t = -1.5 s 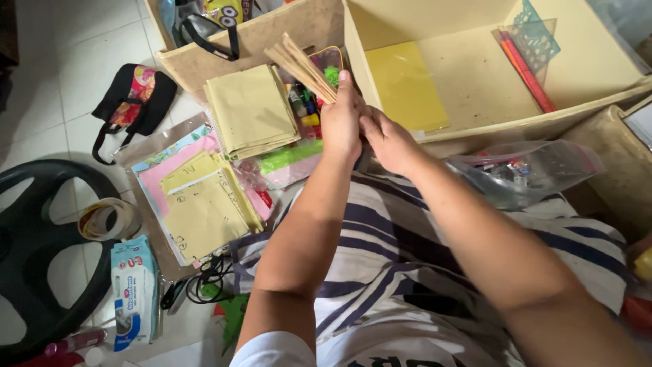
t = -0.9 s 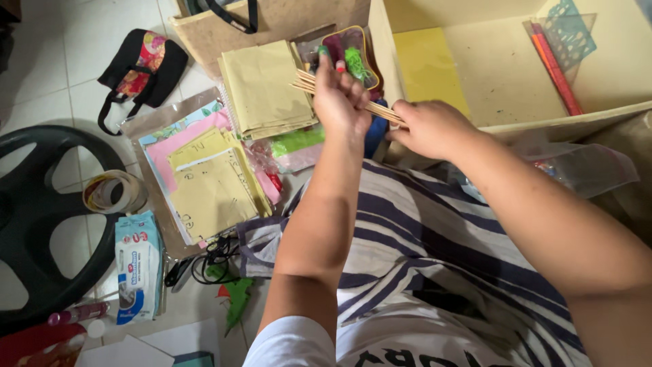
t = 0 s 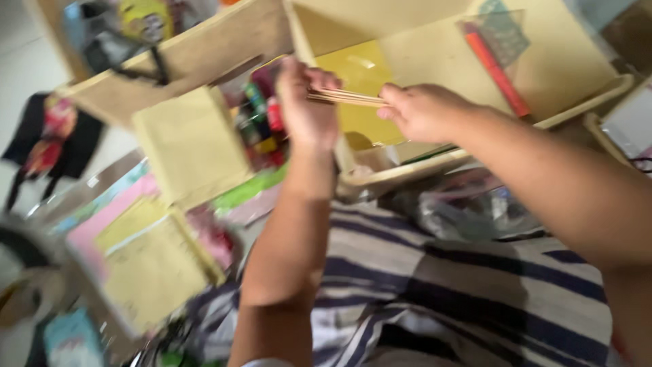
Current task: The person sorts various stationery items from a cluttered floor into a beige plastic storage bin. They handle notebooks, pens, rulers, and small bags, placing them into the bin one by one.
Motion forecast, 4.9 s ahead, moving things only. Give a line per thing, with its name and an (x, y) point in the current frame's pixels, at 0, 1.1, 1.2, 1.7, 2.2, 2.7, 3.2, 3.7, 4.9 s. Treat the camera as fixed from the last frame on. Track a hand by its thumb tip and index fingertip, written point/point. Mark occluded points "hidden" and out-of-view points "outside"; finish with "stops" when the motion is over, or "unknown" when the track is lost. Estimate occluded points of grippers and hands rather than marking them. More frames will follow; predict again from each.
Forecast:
bundle of wooden sticks: (351, 99) (477, 139) (476, 146) (480, 164) stops
thin green stick: (428, 155) (428, 155) (428, 155) (511, 141) (501, 135) (488, 155) (467, 161) stops
left hand: (291, 65)/(311, 83) (447, 155)/(446, 153) (449, 164)/(444, 160) (444, 174)/(442, 173) (445, 168)/(449, 164) (441, 173)/(448, 175) (447, 164)/(444, 162) (327, 130)/(328, 119) (177, 263)/(118, 273)
right hand: (382, 119)/(393, 111) (494, 153)/(491, 151) (495, 159)/(492, 157) (492, 169)/(482, 166) (490, 158)/(480, 156) (502, 162)/(486, 162) (492, 153)/(476, 145) (389, 134)/(380, 124) (219, 236)/(213, 229)

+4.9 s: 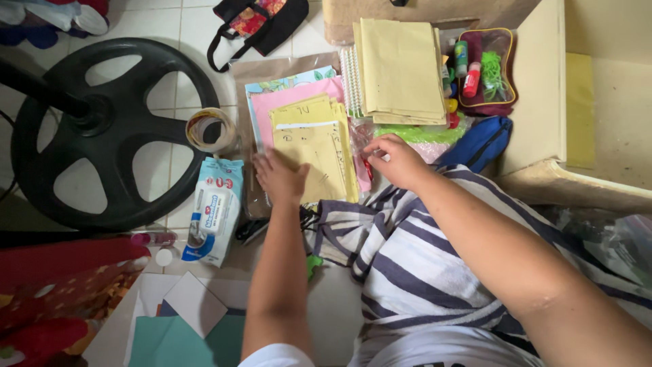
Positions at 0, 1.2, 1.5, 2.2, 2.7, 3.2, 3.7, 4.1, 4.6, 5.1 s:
pair of wooden sticks: hidden hidden hidden hidden (344, 44) (645, 82) (606, 182) (589, 202) hidden hidden
left hand: (308, 166)/(264, 147) (266, 144)/(258, 150) (270, 143)/(259, 147) (250, 142)/(249, 145) (364, 64)/(362, 56) (643, 100)/(651, 105) (589, 136)/(597, 133) (573, 193)/(573, 192) (624, 170)/(623, 166) (391, 94)/(396, 84)
right hand: (371, 161)/(368, 152) (369, 165)/(367, 157) (369, 166)/(367, 158) (369, 167)/(367, 160) (436, 115)/(407, 117) outside/(646, 86) outside (625, 215)/(623, 213) (645, 204)/(634, 195) (478, 89)/(470, 81)

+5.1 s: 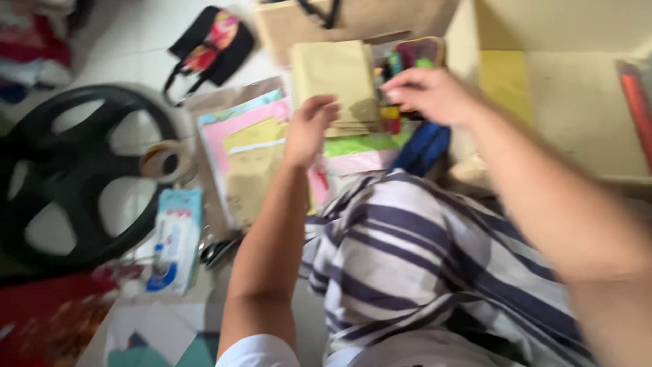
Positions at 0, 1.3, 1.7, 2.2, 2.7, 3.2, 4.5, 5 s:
clear plastic sleeve with brown paper: (239, 158) (213, 147) (180, 123) (505, 82) (568, 103) (509, 112) (568, 118) (579, 107)
left hand: (326, 112)/(331, 103) (193, 151)/(189, 154) (148, 100)/(136, 110) (414, 34)/(407, 26) (513, 91)/(493, 68) (500, 149)/(498, 139) (529, 99)/(522, 90) (511, 124)/(508, 115)
right hand: (397, 98)/(391, 91) (324, 163)/(321, 161) (334, 158)/(332, 151) (589, 95)/(608, 58) (635, 122)/(651, 111) (565, 146)/(575, 132) outside outside

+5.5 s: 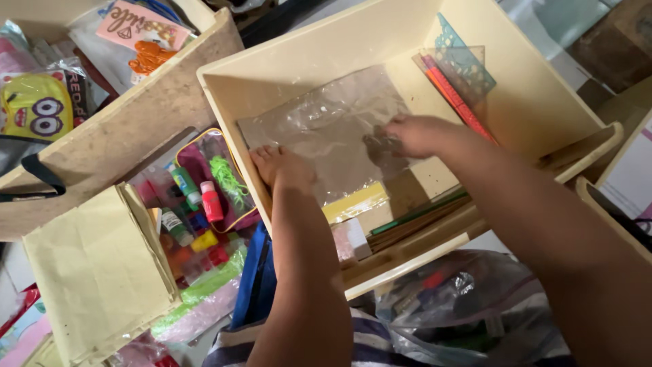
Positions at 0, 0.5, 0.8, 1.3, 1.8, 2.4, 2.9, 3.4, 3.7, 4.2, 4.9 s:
clear plastic sleeve with brown paper: (331, 138) (333, 137) (331, 137) (350, 129) stops
stack of notebooks and papers with red plastic wrapper: outside outside outside outside outside outside outside outside (86, 366) outside outside
left hand: (314, 176)/(280, 147) (317, 161)/(307, 149) (318, 147)/(314, 135) (119, 264)/(79, 246) outside outside outside outside outside outside outside
right hand: (395, 159)/(379, 135) (394, 172)/(373, 149) (385, 150)/(374, 129) (206, 158)/(196, 144) (139, 346)/(134, 333) (156, 348)/(151, 334) (152, 356)/(148, 340) (156, 352)/(156, 337) (157, 352)/(159, 340) (156, 353)/(154, 343) (156, 355)/(154, 346)

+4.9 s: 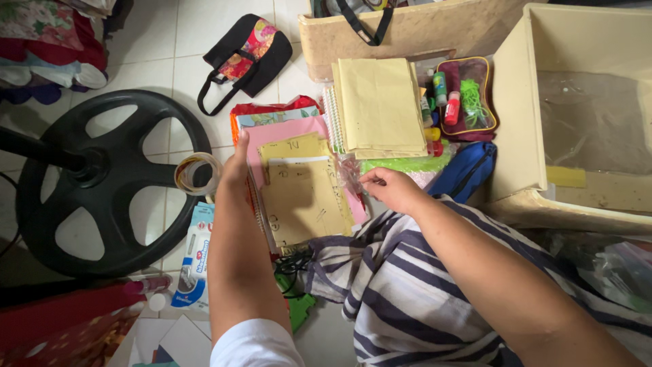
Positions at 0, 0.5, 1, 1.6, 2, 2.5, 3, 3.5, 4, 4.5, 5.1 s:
stack of notebooks and papers with red plastic wrapper: (290, 173) (290, 176) (290, 178) (267, 161) (203, 119) (233, 190) (504, 258) (484, 286) (465, 287) (462, 292) (458, 291)
pink paper sheet: (303, 181) (303, 184) (303, 186) (275, 172) (222, 137) (251, 193) (501, 268) (483, 299) (467, 298) (463, 302) (475, 299)
white leaflets with orange and pink picture: hidden hidden hidden (262, 169) (225, 144) (258, 174) (480, 291) (461, 313) (450, 314) (473, 345) (456, 322)
large illustrated picture book: hidden hidden hidden hidden hidden hidden (491, 230) (473, 272) (460, 278) stops
left hand: (248, 136)/(252, 149) (246, 147)/(258, 154) (269, 162)/(268, 157) (250, 146)/(232, 131) (193, 116)/(163, 92) (186, 135)/(156, 87) (453, 236)/(444, 205) (434, 242)/(432, 228) (420, 240)/(411, 220) (425, 246)/(397, 217) (427, 245)/(416, 236)
right hand: (366, 187)/(362, 183) (365, 188)/(362, 183) (365, 189)/(363, 184) (362, 189)/(361, 184) (365, 188)/(363, 180) (423, 147)/(410, 138) outside/(560, 228) (551, 311)/(520, 288) (525, 300)/(534, 259) (460, 344)/(508, 282) (462, 326)/(468, 297)

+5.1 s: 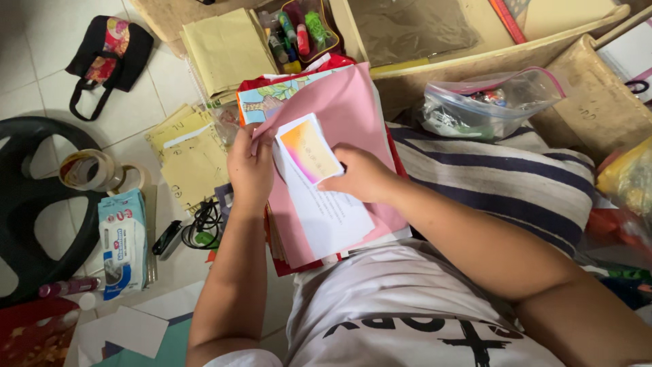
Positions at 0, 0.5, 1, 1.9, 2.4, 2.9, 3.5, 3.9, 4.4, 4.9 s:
pink paper sheet: (331, 165) (320, 158) (314, 144) (165, 334) (155, 340) stops
white leaflets with orange and pink picture: (321, 189) (315, 190) (324, 187) (253, 156) (344, 108) (356, 134) (362, 151) (377, 160) (372, 152) (405, 141)
large illustrated picture book: (318, 158) (315, 160) (317, 164) (321, 171) (321, 171) (321, 171) (332, 162) (346, 171) (341, 162) (372, 143)
small purple booklet with photo cover: hidden hidden hidden (315, 174) (315, 174) (320, 159) (339, 158) (351, 169) (347, 167) (383, 147)
left hand: (270, 132)/(260, 129) (257, 123)/(255, 121) (244, 127)/(242, 126) outside (168, 241)/(159, 229) (299, 164)/(276, 135) (301, 182)/(271, 146) (280, 174)/(251, 147) (278, 168)/(253, 140) (266, 163)/(255, 151)
right hand: (323, 188)/(328, 166) (319, 176)/(318, 163) (328, 187)/(326, 146) (253, 158)/(240, 145) (345, 116)/(339, 98) (360, 139)/(367, 122) (365, 153)/(377, 125) (380, 160)/(374, 146) (378, 152)/(392, 121) (407, 141)/(406, 120)

